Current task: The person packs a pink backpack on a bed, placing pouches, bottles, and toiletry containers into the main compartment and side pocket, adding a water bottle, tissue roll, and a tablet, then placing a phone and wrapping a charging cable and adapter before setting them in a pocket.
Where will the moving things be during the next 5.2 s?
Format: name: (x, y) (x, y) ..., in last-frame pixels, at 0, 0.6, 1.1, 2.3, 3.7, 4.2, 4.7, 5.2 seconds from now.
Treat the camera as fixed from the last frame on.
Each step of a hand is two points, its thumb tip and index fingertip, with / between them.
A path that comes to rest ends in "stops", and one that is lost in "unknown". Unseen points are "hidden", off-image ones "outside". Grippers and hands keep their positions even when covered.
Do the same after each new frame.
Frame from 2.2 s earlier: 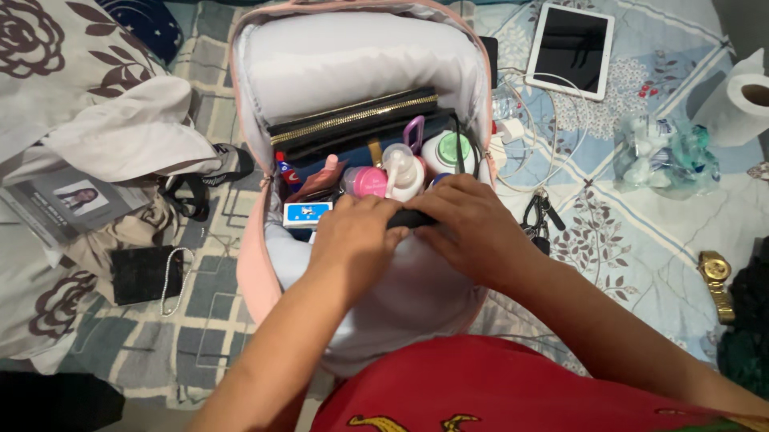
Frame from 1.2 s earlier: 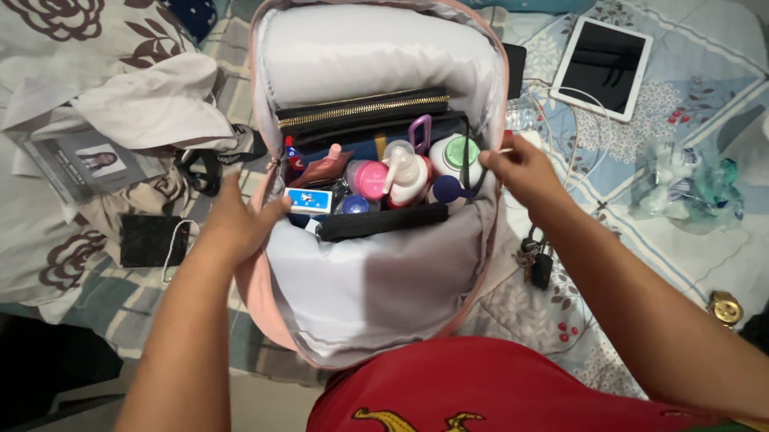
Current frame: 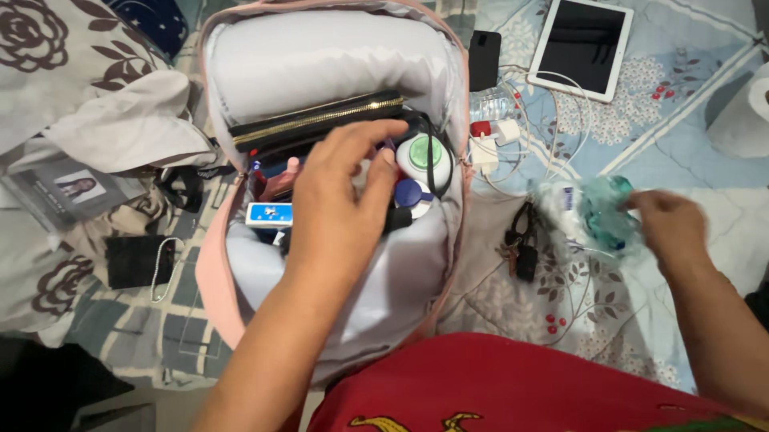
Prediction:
pink backpack: (336, 192) (336, 192) (336, 192) (336, 192) (336, 192) (365, 183) (355, 182) (353, 183)
clear plastic bag of teal and white items: (589, 216) (507, 140) (345, 226) (340, 286) (304, 250) (134, 196) (193, 188) (232, 183)
left hand: (388, 155)/(399, 125) (456, 223)/(429, 88) (393, 195)/(383, 202) (382, 219)/(401, 199) (267, 169)/(299, 175) (258, 201)/(255, 192) (226, 190)/(234, 173) (242, 203)/(236, 177)
right hand: (631, 207)/(631, 212) (534, 172)/(530, 142) (408, 262)/(403, 197) (391, 241)/(370, 268) (354, 230)/(345, 190) (222, 208)/(179, 203) (266, 209)/(265, 200) (262, 214)/(241, 200)

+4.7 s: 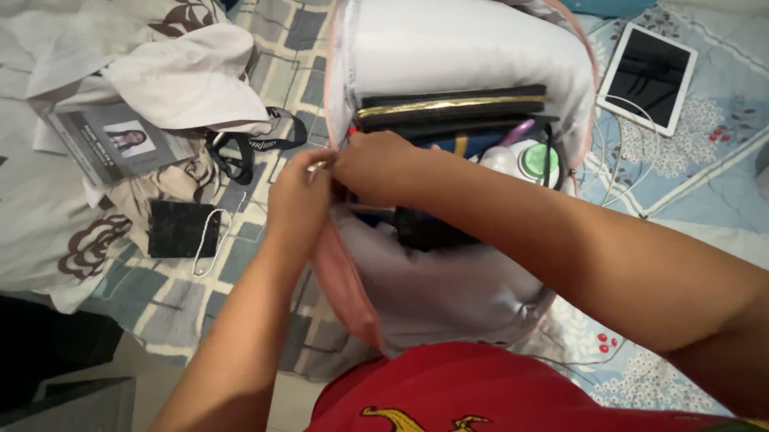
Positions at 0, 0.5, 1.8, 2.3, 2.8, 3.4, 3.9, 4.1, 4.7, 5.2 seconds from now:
pink backpack: (454, 178) (448, 178) (477, 155) (475, 166) (477, 176) (497, 173) (521, 177) stops
clear plastic bag of teal and white items: (335, 160) (349, 161) (406, 161) stops
white tissue roll: outside outside outside outside outside outside outside outside outside (719, 77)
left hand: (323, 168)/(329, 152) (334, 184)/(327, 156) (435, 218)/(398, 142) (491, 272)/(481, 228) (515, 311)/(505, 261) (522, 275)/(528, 237) (552, 241)/(529, 231) (574, 233)/(551, 218) outside/(741, 80) (556, 58)/(584, 3)
right hand: (359, 193)/(354, 184) (366, 198)/(346, 180) (614, 173)/(606, 190) (563, 243)/(539, 231) (533, 270)/(505, 244) (735, 187)/(732, 190) (690, 170)/(689, 176) (707, 157)/(696, 164) outside outside

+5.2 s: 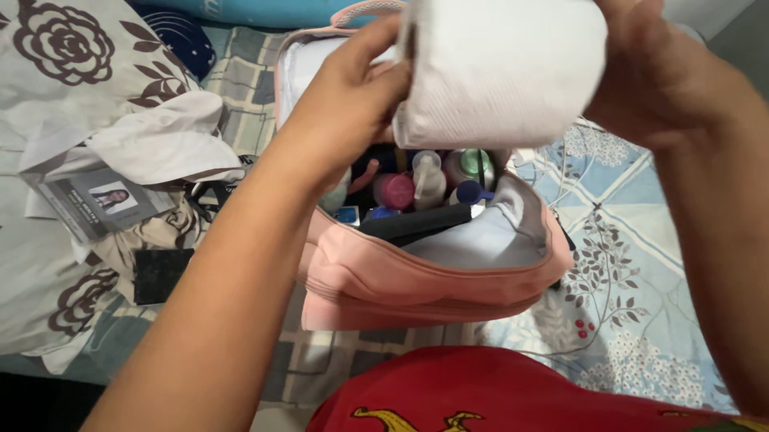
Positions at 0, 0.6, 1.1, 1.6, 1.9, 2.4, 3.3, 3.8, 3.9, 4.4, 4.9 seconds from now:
pink backpack: (421, 192) (402, 192) (392, 180) (402, 187) (400, 188) (397, 187) (415, 186) (415, 186) (415, 186) (415, 186) (408, 190)
white tissue roll: (499, 72) (452, 96) (363, 191) (385, 209) (393, 208) (408, 209) (392, 212) (394, 219) (396, 218) (400, 209) (375, 199)
clear water bottle with blue label: hidden hidden hidden hidden hidden hidden hidden (549, 101) (591, 88) (612, 69) (626, 156)
left hand: (408, 78)/(423, 34) (360, 327)/(378, 269) (349, 297)/(339, 265) (358, 258)/(356, 239) (378, 230)/(387, 185) (413, 245)/(412, 180) (397, 247)/(407, 183) (398, 252)/(408, 187) (400, 252)/(410, 186) (408, 232)/(403, 162) (448, 239)/(449, 224)
right hand: (629, 43)/outside (485, 117)/(461, 57) (403, 217)/(368, 157) (415, 240)/(391, 186) (421, 229)/(400, 174) (450, 297)/(449, 273) (456, 148)/(460, 135) (534, 120)/(559, 105) (572, 94)/(592, 83) (656, 50)/(642, 21) (614, 172)/(635, 137)

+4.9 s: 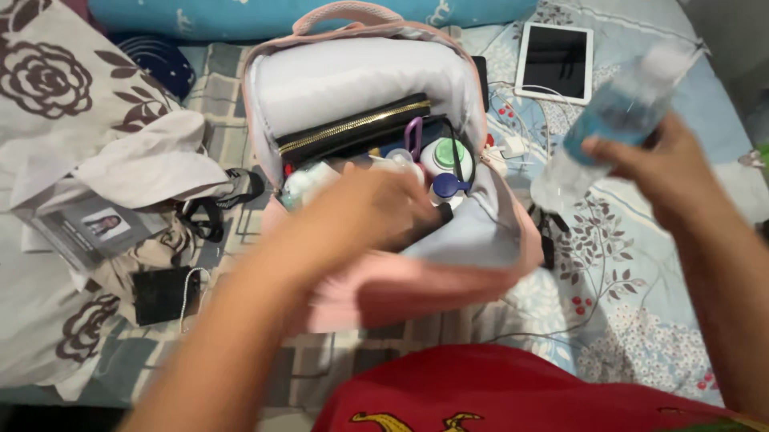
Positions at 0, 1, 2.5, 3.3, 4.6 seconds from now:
pink backpack: (384, 180) (385, 166) (363, 177) (379, 181) (382, 172)
clear water bottle with blue label: (610, 130) (513, 219) (608, 106) (620, 89) (534, 35)
left hand: (424, 224)/(427, 210) (393, 147)/(403, 100) (514, 239)/(507, 238) (486, 218)/(485, 204) (345, 268)/(279, 189)
right hand: (593, 146)/(613, 109) (511, 236)/(530, 197) (679, 42)/(619, 62) (665, 46)/(642, 52) outside/(562, 1)

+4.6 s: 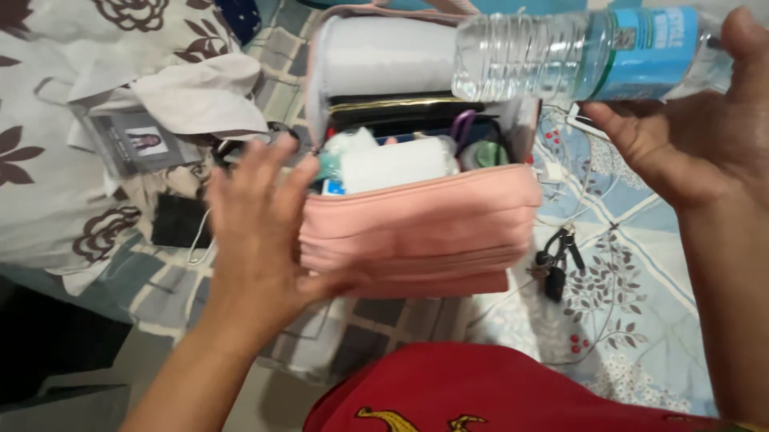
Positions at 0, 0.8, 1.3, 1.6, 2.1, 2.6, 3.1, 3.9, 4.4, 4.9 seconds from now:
pink backpack: (418, 162) (408, 151) (409, 174) (393, 160) (415, 166) (426, 171) (414, 169) (409, 167) (400, 163) (355, 142)
clear water bottle with blue label: (601, 55) (435, 73) (331, 45) (336, 100) (344, 101) (342, 103) (322, 121) (307, 169) (299, 171) (298, 170)
left hand: (359, 251)/(312, 156) (277, 126)/(278, 122) (406, 192)/(378, 161) (375, 210)/(372, 190) (334, 180)/(334, 177) (346, 190)/(340, 184) (300, 184)/(301, 183) (302, 178)/(298, 183) (292, 176)/(294, 175) (348, 152)/(347, 155)
right hand: (745, 38)/(637, 27) (490, 40)/(462, 49) (362, 3)/outside (332, 64)/(349, 60) (356, 60)/(369, 63) (344, 72)/(372, 49) (313, 121)/(322, 72) (315, 175)/(288, 143) (299, 163)/(287, 142) (409, 171)/(419, 124)

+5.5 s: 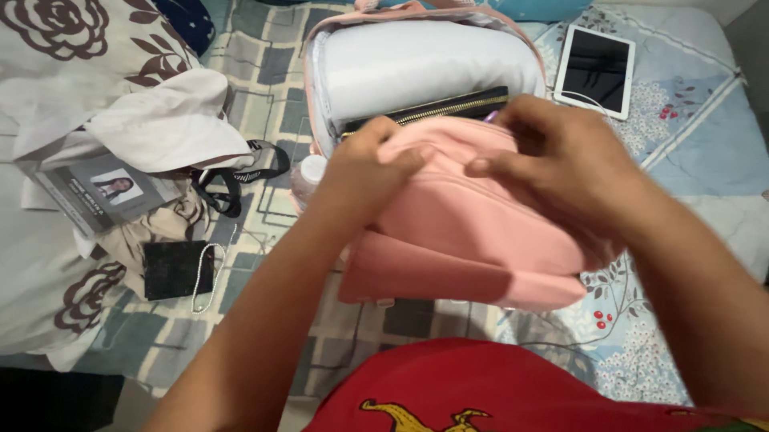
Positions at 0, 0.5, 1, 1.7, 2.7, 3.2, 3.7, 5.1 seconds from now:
pink backpack: (447, 166) (446, 162) (448, 164) (459, 167) (455, 174) (447, 180) (435, 188) (434, 189)
left hand: (424, 153)/(405, 142) (412, 129)/(389, 143) (389, 132)/(370, 147) (447, 171)/(434, 163) (323, 205)/(369, 203) (413, 275)/(418, 226) (407, 321)/(401, 291) (343, 106)/(332, 108)
right hand: (480, 173)/(503, 138) (569, 139)/(569, 152) (535, 134)/(543, 145) (619, 155)/(586, 185) (531, 136)/(520, 149) (578, 294)/(566, 257) (531, 326)/(508, 288) (536, 151)/(535, 150)

